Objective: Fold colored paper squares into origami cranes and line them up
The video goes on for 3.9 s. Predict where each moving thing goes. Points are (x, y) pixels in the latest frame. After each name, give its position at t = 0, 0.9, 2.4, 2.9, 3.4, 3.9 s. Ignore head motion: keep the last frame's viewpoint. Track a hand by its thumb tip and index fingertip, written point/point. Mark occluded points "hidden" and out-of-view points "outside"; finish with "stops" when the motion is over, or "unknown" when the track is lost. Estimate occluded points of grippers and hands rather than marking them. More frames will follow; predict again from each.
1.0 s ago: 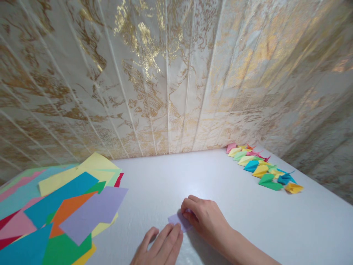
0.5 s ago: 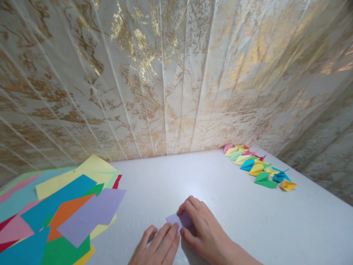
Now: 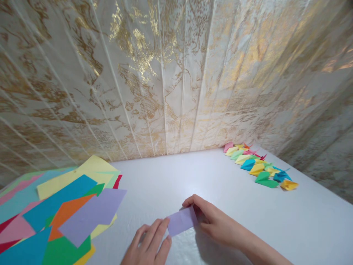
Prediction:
small purple origami paper: (181, 220) (163, 211) (167, 219) (167, 214) (171, 204) (172, 204)
right hand: (203, 228)/(185, 212) (174, 208)/(168, 202) (171, 210)/(172, 214) (173, 209)/(178, 214) (172, 219)/(172, 224) (177, 208)/(170, 207)

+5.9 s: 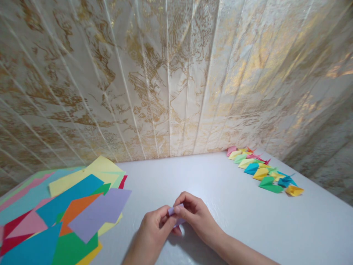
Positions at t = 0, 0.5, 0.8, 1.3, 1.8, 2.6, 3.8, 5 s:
small purple origami paper: (176, 213) (183, 208) (179, 215) (181, 218) (182, 216) (179, 221) stops
left hand: (179, 212)/(177, 225) (170, 223)/(175, 233) (169, 233)/(185, 224) (169, 234)/(180, 222) (173, 239)/(179, 225) unknown
right hand: (175, 205)/(178, 213) (179, 196)/(178, 202) (186, 207)/(176, 204) (182, 206)/(179, 206) (193, 216)/(184, 214) (184, 221)/(182, 223) (179, 222)/(181, 220) (181, 217)/(180, 214)

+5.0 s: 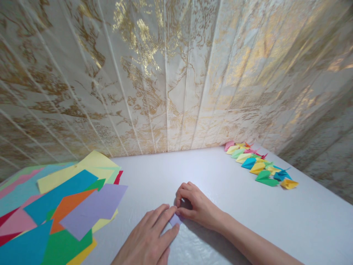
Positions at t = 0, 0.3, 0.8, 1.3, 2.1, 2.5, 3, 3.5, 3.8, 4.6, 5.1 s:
small purple origami paper: (175, 219) (175, 218) (176, 217) (177, 220) (168, 223) (169, 224) (170, 224) (170, 223) (168, 226) (167, 226) (166, 223)
left hand: (163, 243)/(179, 230) (157, 245)/(181, 228) (158, 248)/(180, 224) (161, 247)/(176, 218) (162, 232)/(166, 236) (162, 221)/(167, 232) (161, 220)/(164, 229) (161, 219)/(163, 228) (164, 219)/(166, 226) (163, 220)/(165, 226) (159, 224)/(166, 226)
right hand: (178, 212)/(178, 209) (181, 220)/(178, 205) (187, 206)/(181, 201) (181, 239)/(177, 212) (179, 238)/(173, 239) (179, 244)/(173, 242) (177, 246)/(169, 241) (176, 245)/(170, 241) (177, 246)/(170, 241) (173, 246)/(167, 237) (171, 247)/(163, 236)

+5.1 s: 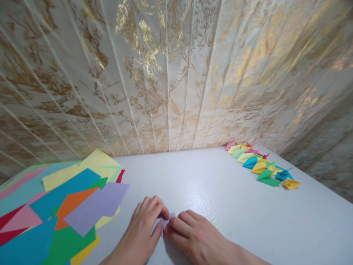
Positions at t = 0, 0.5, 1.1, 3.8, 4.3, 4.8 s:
small purple origami paper: (168, 221) (167, 224) (169, 231) (180, 226) stops
left hand: (160, 221)/(167, 224) (158, 223)/(167, 223) (156, 227)/(172, 223) unknown
right hand: (172, 245)/(165, 233) (173, 247)/(172, 243) (186, 240)/(178, 238) (187, 238)/(185, 238) (183, 233)/(186, 230) (182, 229)/(186, 227)

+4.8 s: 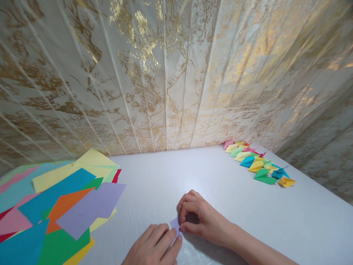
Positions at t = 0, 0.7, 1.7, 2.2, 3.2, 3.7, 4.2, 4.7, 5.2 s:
small purple origami paper: (176, 227) (178, 225) (177, 225) (177, 226) (179, 227) (179, 231) (169, 243) (168, 235) (169, 233)
left hand: (175, 246)/(182, 240) (176, 248)/(181, 241) (175, 251)/(183, 239) (178, 255)/(182, 237) (173, 246)/(181, 234) unknown
right hand: (180, 229)/(184, 227) (189, 230)/(181, 216) (185, 221)/(184, 224) (187, 221)/(185, 225) (193, 218)/(184, 212) (186, 243)/(180, 221) (179, 244)/(173, 252) (175, 254)/(171, 254) (180, 247)/(170, 250)

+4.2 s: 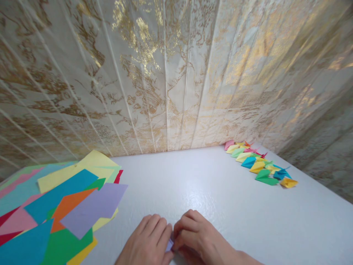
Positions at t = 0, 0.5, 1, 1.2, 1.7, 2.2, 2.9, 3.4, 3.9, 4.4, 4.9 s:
small purple origami paper: (170, 244) (169, 235) (170, 233) (170, 233) (171, 233) (170, 233) (167, 233) (165, 234) (168, 234) (170, 234) (169, 216)
right hand: (181, 245)/(175, 252) (176, 254)/(173, 254) (181, 247)/(171, 250) (181, 246)/(173, 249) (184, 247)/(172, 249) (181, 249)/(172, 249) (174, 254)/(168, 243) (173, 253)/(169, 245) (186, 245)/(187, 258) (183, 244)/(172, 241) (177, 216)/(173, 219)

